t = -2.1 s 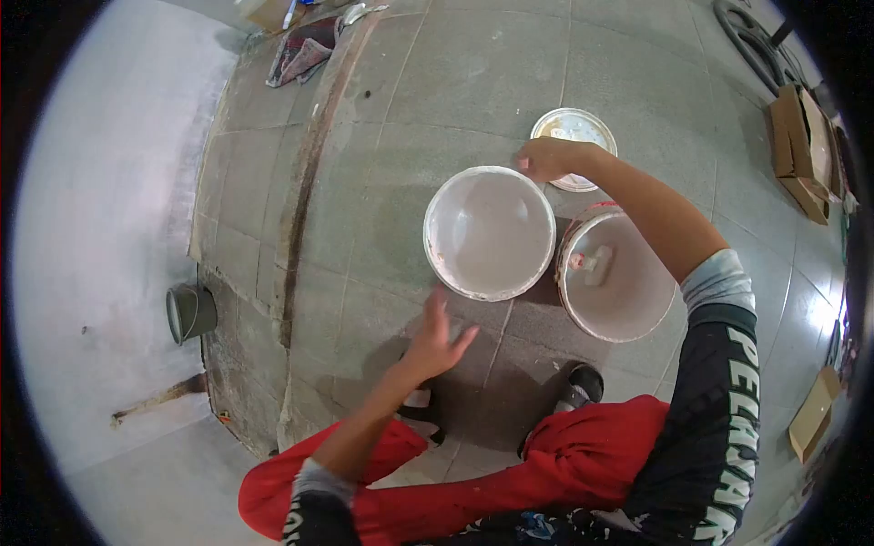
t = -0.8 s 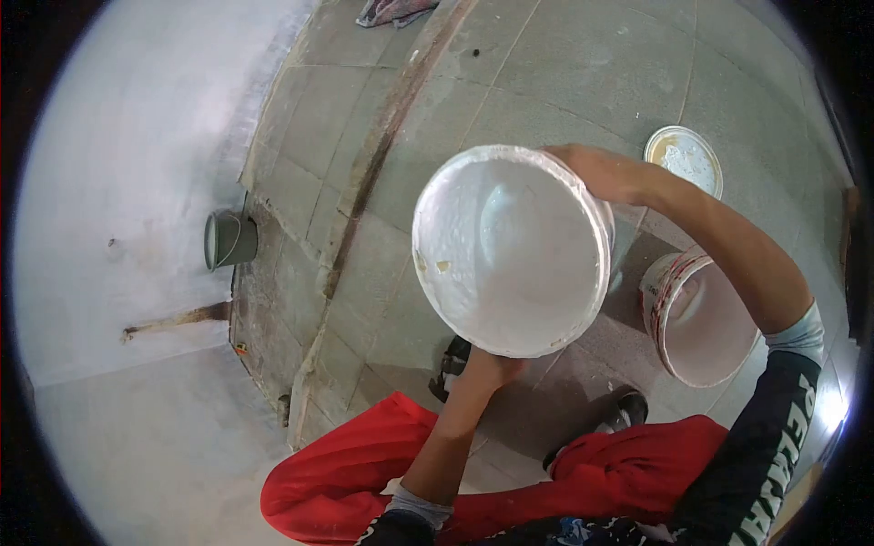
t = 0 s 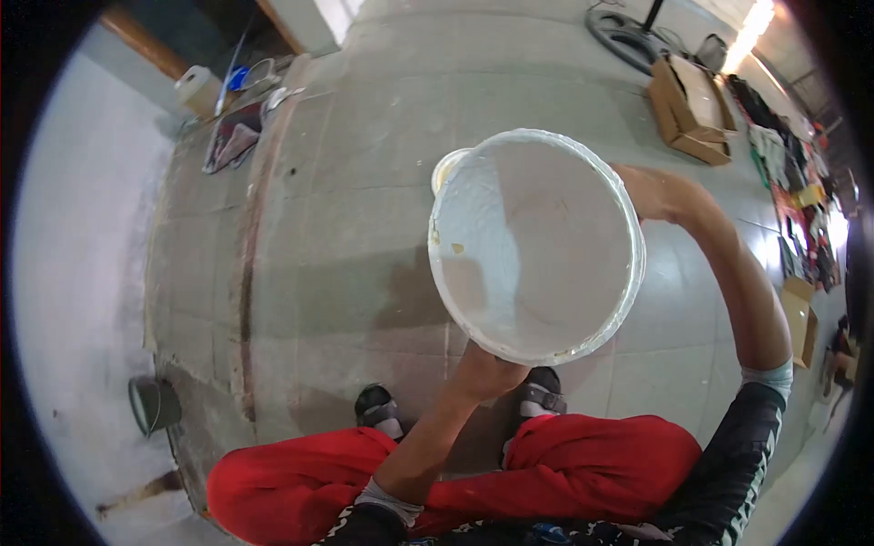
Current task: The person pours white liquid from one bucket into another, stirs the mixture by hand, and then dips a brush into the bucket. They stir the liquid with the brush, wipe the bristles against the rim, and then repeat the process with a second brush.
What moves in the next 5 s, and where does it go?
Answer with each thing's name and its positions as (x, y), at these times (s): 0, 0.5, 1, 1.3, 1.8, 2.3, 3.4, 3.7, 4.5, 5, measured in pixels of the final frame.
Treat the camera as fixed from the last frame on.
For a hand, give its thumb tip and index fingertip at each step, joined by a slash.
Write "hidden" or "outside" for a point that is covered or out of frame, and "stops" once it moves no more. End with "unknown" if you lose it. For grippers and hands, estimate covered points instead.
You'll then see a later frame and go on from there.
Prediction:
white Avitex paint bucket with blue label: (537, 247) (595, 262) (616, 277) (616, 281) (619, 284) stops
left hand: (534, 346)/(543, 323) (573, 366)/(584, 336) (603, 373)/(609, 337) (595, 362)/(603, 321) (591, 355)/(597, 316) (599, 360)/(599, 321) (604, 363)/(601, 318) (602, 358)/(598, 314) (602, 355)/(598, 312) (592, 349)/(598, 310)
right hand: (576, 184)/(564, 170) (640, 239)/(637, 207) (660, 225)/(654, 213) (664, 236)/(657, 221) (664, 241)/(658, 221) (674, 248)/(665, 232) (673, 235)/(672, 228) (672, 231)/(674, 227) (671, 230)/(672, 224) (678, 229)/(679, 221)

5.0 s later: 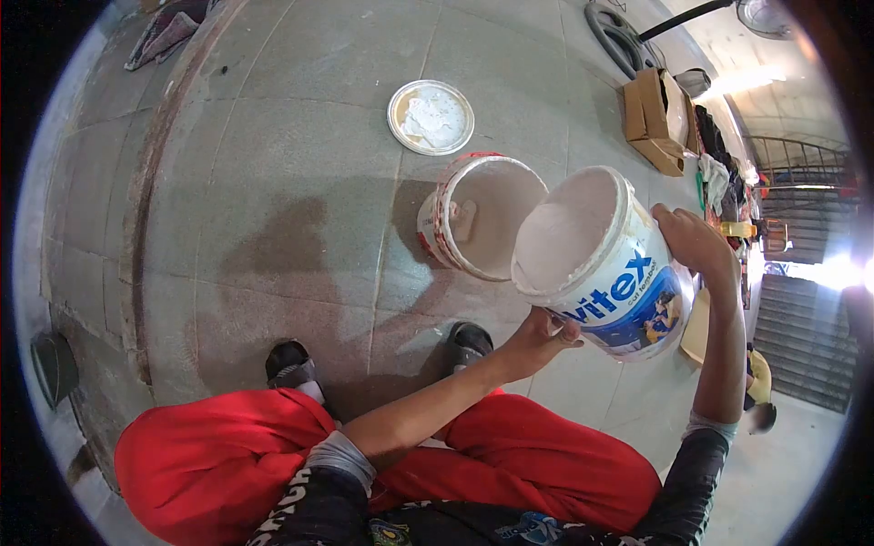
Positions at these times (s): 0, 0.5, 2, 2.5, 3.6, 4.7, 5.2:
left hand: (575, 323)/(568, 282) (578, 327)/(571, 284) (582, 339)/(571, 292) (581, 337)/(572, 293) (594, 340)/(584, 290) (608, 344)/(595, 292) (635, 365)/(581, 299)
right hand: (662, 224)/(661, 218) (669, 226)/(666, 216) (667, 233)/(670, 229) (668, 232)/(670, 228) (653, 258)/(650, 239) (630, 259)/(628, 235) (624, 250)/(619, 244)

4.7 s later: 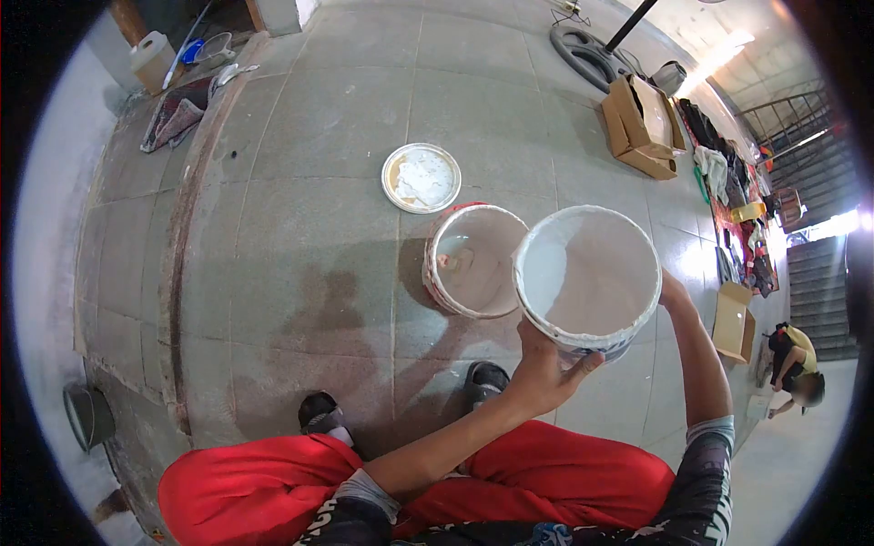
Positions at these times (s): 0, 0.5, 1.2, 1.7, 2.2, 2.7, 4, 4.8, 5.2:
white Avitex paint bucket with blue label: (589, 284) (595, 292) (601, 297) (603, 300) (615, 293) (605, 286) (567, 318) stops
paint-covered paintbrush: (456, 261) (456, 261) (456, 261) (456, 261) (456, 261) (456, 261) (448, 263) (474, 267) (500, 250)
left hand: (599, 359)/(580, 313) (626, 375)/(566, 323) (640, 388)/(565, 304) (633, 379)/(588, 300) (626, 367)/(592, 290) (609, 344)/(571, 285) (370, 433)/(347, 407) (358, 435)/(346, 386) (379, 427)/(369, 381)
right hand: (621, 274)/(618, 252) (620, 267)/(616, 262) (610, 278)/(608, 275) (608, 284)/(605, 280) (606, 287)/(603, 285) (601, 299)/(597, 296) (472, 262)/(473, 254) (473, 252)/(481, 251) (532, 243)/(530, 242)

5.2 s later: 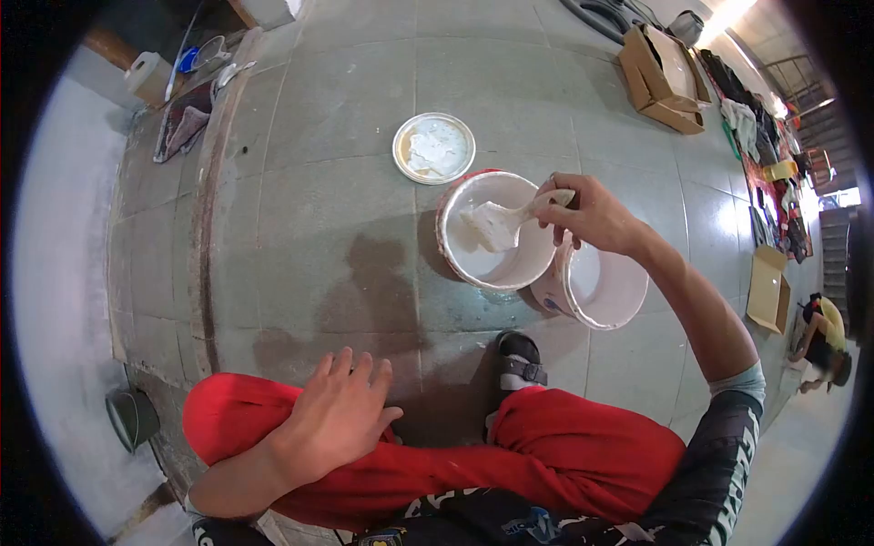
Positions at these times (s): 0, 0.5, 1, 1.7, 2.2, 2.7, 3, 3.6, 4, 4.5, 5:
paint-covered paintbrush: (512, 218) (541, 227) (552, 230) (542, 220) (571, 200) (628, 199) (631, 208) (605, 210) (612, 250) (667, 224) (530, 220)
left hand: (392, 407)/(382, 362) (400, 401)/(387, 358) (404, 397)/(390, 352) (401, 410)/(385, 365) (408, 398)/(391, 353) (412, 378)/(396, 335) (414, 370)/(397, 327) (410, 374)/(395, 328) (405, 379)/(390, 333) (392, 376)/(381, 328) (373, 393)/(357, 342)
right hand: (543, 210)/(542, 209) (575, 225)/(562, 225) (586, 225)/(586, 215) (581, 224)/(586, 214) (617, 206)/(614, 199) (658, 209)/(665, 196) (660, 215)/(667, 204) (641, 207)/(646, 193) (655, 244)/(654, 228) (691, 247)/(702, 231) (579, 223)/(580, 209)

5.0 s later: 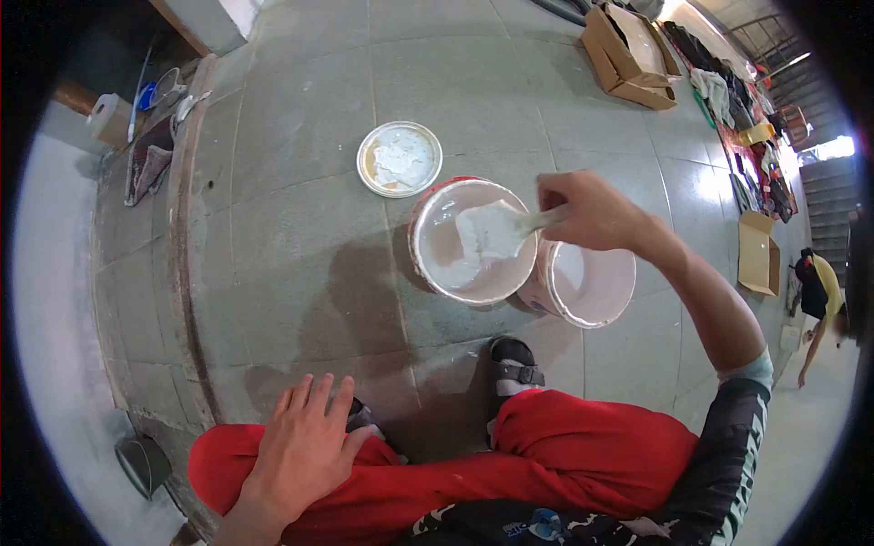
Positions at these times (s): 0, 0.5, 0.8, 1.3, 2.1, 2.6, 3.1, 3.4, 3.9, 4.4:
paint-covered paintbrush: (505, 228) (484, 258) (474, 271) hidden hidden (486, 272) hidden hidden hidden hidden
right hand: (558, 227)/(557, 211) (485, 242)/(480, 234) (480, 255)/(477, 247) (480, 258)/(479, 249) (473, 242)/(469, 235) (493, 255)/(488, 251) (466, 259)/(459, 253) (483, 254)/(476, 249) (473, 265)/(473, 258) (474, 248)/(471, 240)

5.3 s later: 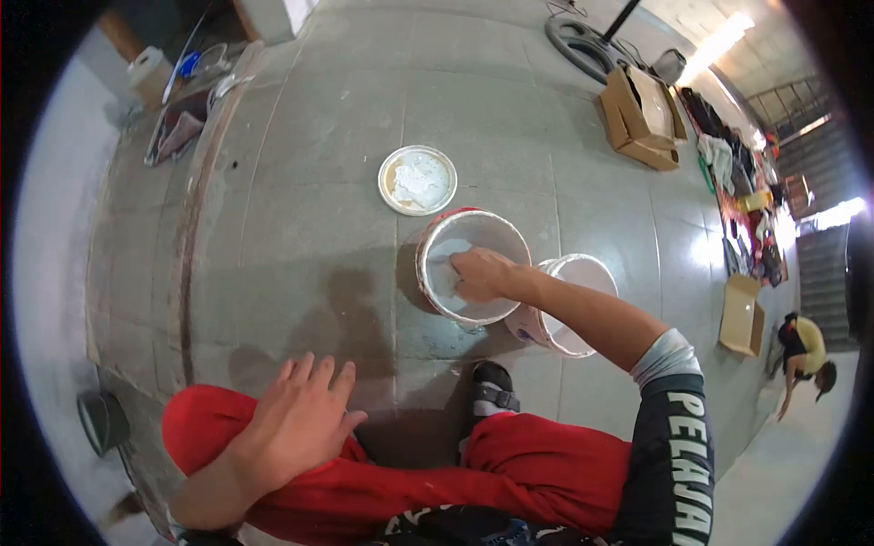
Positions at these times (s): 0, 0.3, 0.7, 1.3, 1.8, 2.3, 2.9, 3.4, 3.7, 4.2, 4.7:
right hand: (465, 281)/(462, 275) (480, 278)/(480, 271) (468, 282)/(470, 273) (468, 272)/(467, 266) (468, 267)/(465, 258) (479, 271)/(473, 264) (480, 276)/(475, 268) (484, 285)/(478, 280) (469, 273)/(464, 270) (481, 270)/(476, 265) (471, 290)/(463, 284)

